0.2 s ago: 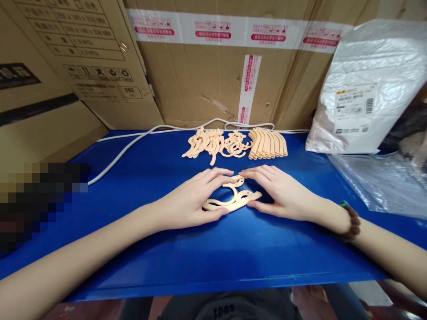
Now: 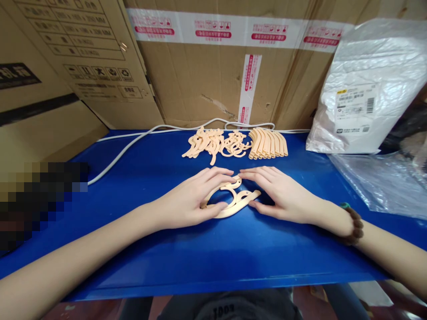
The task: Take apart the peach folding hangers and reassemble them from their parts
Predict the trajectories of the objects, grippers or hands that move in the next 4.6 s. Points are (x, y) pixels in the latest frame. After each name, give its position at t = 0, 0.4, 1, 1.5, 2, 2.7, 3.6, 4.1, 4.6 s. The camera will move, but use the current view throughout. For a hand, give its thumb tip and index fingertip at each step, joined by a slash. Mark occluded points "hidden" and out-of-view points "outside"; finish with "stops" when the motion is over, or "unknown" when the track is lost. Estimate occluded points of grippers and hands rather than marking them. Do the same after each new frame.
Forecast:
peach folding hanger: (230, 197) (237, 216) (229, 210) (157, 170) (159, 163) (161, 160) (166, 160) stops
left hand: (225, 204)/(238, 183) (214, 201)/(240, 193) (218, 219)/(235, 189) (143, 178)/(157, 163) (151, 169)/(161, 154) (157, 164)/(166, 151) (204, 147)/(199, 137) (207, 132)/(201, 131) (215, 120)/(211, 125)
right hand: (250, 202)/(237, 179) (254, 190)/(246, 176) (250, 215)/(257, 209) (252, 195)/(248, 189) stops

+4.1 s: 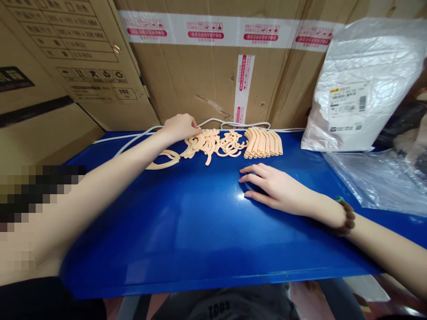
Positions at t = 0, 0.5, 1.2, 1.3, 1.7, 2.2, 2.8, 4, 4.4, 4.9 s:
short peach hanger end piece: hidden (209, 129) (217, 189) (215, 193) (211, 195) (210, 195) (209, 195) hidden hidden hidden
long peach hanger arm: hidden hidden hidden hidden hidden hidden (280, 142) (244, 189) (248, 201) (212, 213)
long peach hanger arm: hidden hidden hidden hidden hidden hidden (284, 140) (245, 182) (247, 178) (258, 178)
left hand: (202, 132)/(196, 132) (209, 120)/(206, 125) (217, 172)/(210, 176) (217, 175)/(211, 178) (215, 178)/(211, 179) (215, 177)/(211, 178) (215, 177)/(212, 178) (230, 206)/(232, 182) (222, 196)/(230, 192) (227, 191)/(232, 194)
right hand: (246, 194)/(240, 185) (246, 195)/(241, 185) (246, 195)/(241, 185) (249, 189)/(244, 182) (273, 151)/(276, 137) (274, 151)/(274, 148) (283, 148)/(288, 144) (239, 206)/(241, 184) (247, 187)/(254, 186) (243, 147)/(246, 147)

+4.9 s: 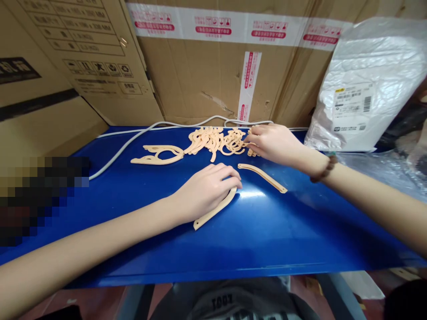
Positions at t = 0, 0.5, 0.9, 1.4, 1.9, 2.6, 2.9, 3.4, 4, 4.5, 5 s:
long peach hanger arm: (218, 208) (232, 187) (232, 189) (221, 172) (217, 176) (221, 175) (223, 176) (223, 175) (224, 178) (210, 180) (202, 189)
long peach hanger arm: (264, 174) (264, 174) (264, 174) (264, 174) (264, 174) (264, 174) (264, 174) (264, 174) (264, 174) (258, 189) (242, 175)
peach hanger hook: hidden hidden hidden (250, 130) (244, 147) (244, 149) (242, 149) (241, 150) (242, 151) (225, 142) (225, 149)
left hand: (233, 187)/(237, 190) (236, 190)/(225, 192) (233, 191)/(224, 196) (221, 176)/(218, 177) (222, 178)/(217, 180) (228, 176)/(225, 179) (228, 176)/(227, 177) (229, 179)/(229, 176) (228, 180)/(226, 180) (228, 166)/(223, 165) (233, 168)/(225, 169)
right hand: (248, 145)/(251, 145) (239, 136)/(240, 138) (236, 136)/(237, 138) (249, 134)/(248, 133) (235, 160)/(237, 164) (237, 164)/(236, 151) (238, 163)/(232, 152) (236, 167)/(234, 156) (234, 170)/(238, 158) (260, 194)/(247, 188) (245, 178)/(240, 178)

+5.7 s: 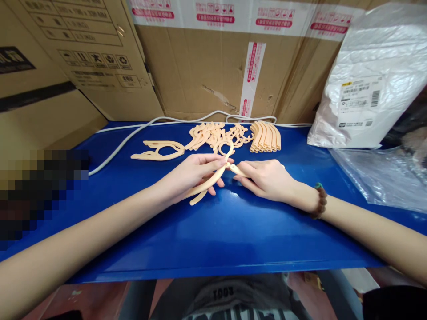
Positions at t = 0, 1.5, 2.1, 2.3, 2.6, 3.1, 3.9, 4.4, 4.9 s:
long peach hanger arm: (240, 172) (255, 172) (257, 172) (257, 172) (257, 171) (256, 172) (257, 169) (256, 172) (256, 174)
left hand: (229, 161)/(236, 165) (232, 166)/(235, 168) (231, 168)/(231, 171) (231, 168)/(231, 170) (232, 170)/(231, 170) (237, 171)/(231, 171) (229, 166)/(231, 169) (233, 172)/(232, 174) (233, 172)/(230, 175)

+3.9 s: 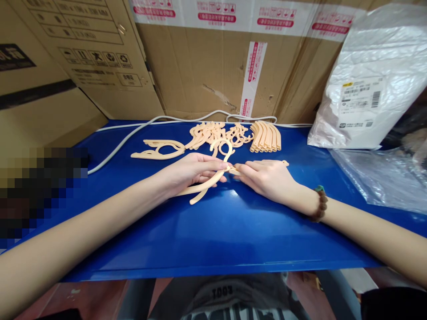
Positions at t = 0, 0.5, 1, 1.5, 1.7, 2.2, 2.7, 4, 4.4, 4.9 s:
long peach hanger arm: (204, 186) (205, 188) (205, 188) (207, 185) (207, 185) (211, 182) (214, 182) (202, 178) (202, 181) (237, 183)
long peach hanger arm: (257, 169) (256, 172) (256, 173) (256, 174) (256, 174) (256, 174) (256, 175) (246, 155) (241, 153) (244, 149)
peach hanger hook: (230, 148) (232, 149) (232, 148) (231, 146) (231, 144) (233, 144) (232, 148) (233, 151) (233, 150) (242, 158)
left hand: (229, 166)/(231, 169) (233, 172)/(233, 174) (233, 172)/(230, 174) (236, 170)/(231, 171) (233, 167)/(232, 169) (229, 166)/(236, 171) (231, 170)/(231, 184) (231, 175)/(222, 186) (234, 183)/(232, 177) (235, 184)/(228, 183)
right hand: (237, 175)/(238, 172) (234, 179)/(240, 175) (234, 182)/(237, 175) (234, 181)/(240, 175) (233, 182)/(243, 177) (234, 179)/(246, 179) (234, 180)/(246, 180) (234, 178)/(236, 158) (236, 176)/(237, 164) (257, 156)/(250, 156)

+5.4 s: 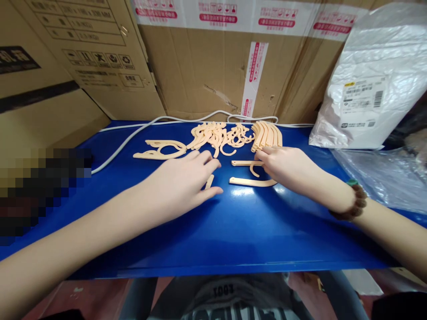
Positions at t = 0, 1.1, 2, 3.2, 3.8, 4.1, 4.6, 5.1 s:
short peach hanger end piece: (209, 182) (209, 178) (215, 164) (219, 183) (219, 185) stops
long peach hanger arm: (254, 183) (244, 181) (244, 183) (241, 183) (243, 185) (243, 186) (242, 187) (240, 186)
long peach hanger arm: (251, 164) (260, 153) (260, 154) (266, 148) (261, 154) (262, 153) (260, 154) (259, 157)
peach hanger hook: (253, 170) (254, 161) (253, 162) (257, 158) (253, 162) (253, 162) stops
left hand: (221, 187)/(218, 169) (217, 181)/(219, 172) (223, 166)/(225, 171) (232, 187)/(217, 192) (229, 189)/(214, 193) stops
right hand: (266, 162)/(263, 165) (243, 185)/(240, 177) (243, 185)/(240, 178) (244, 186)/(242, 176) (244, 190)/(245, 181) (243, 190)/(245, 182) (241, 192)/(246, 187) (242, 190)/(248, 188)

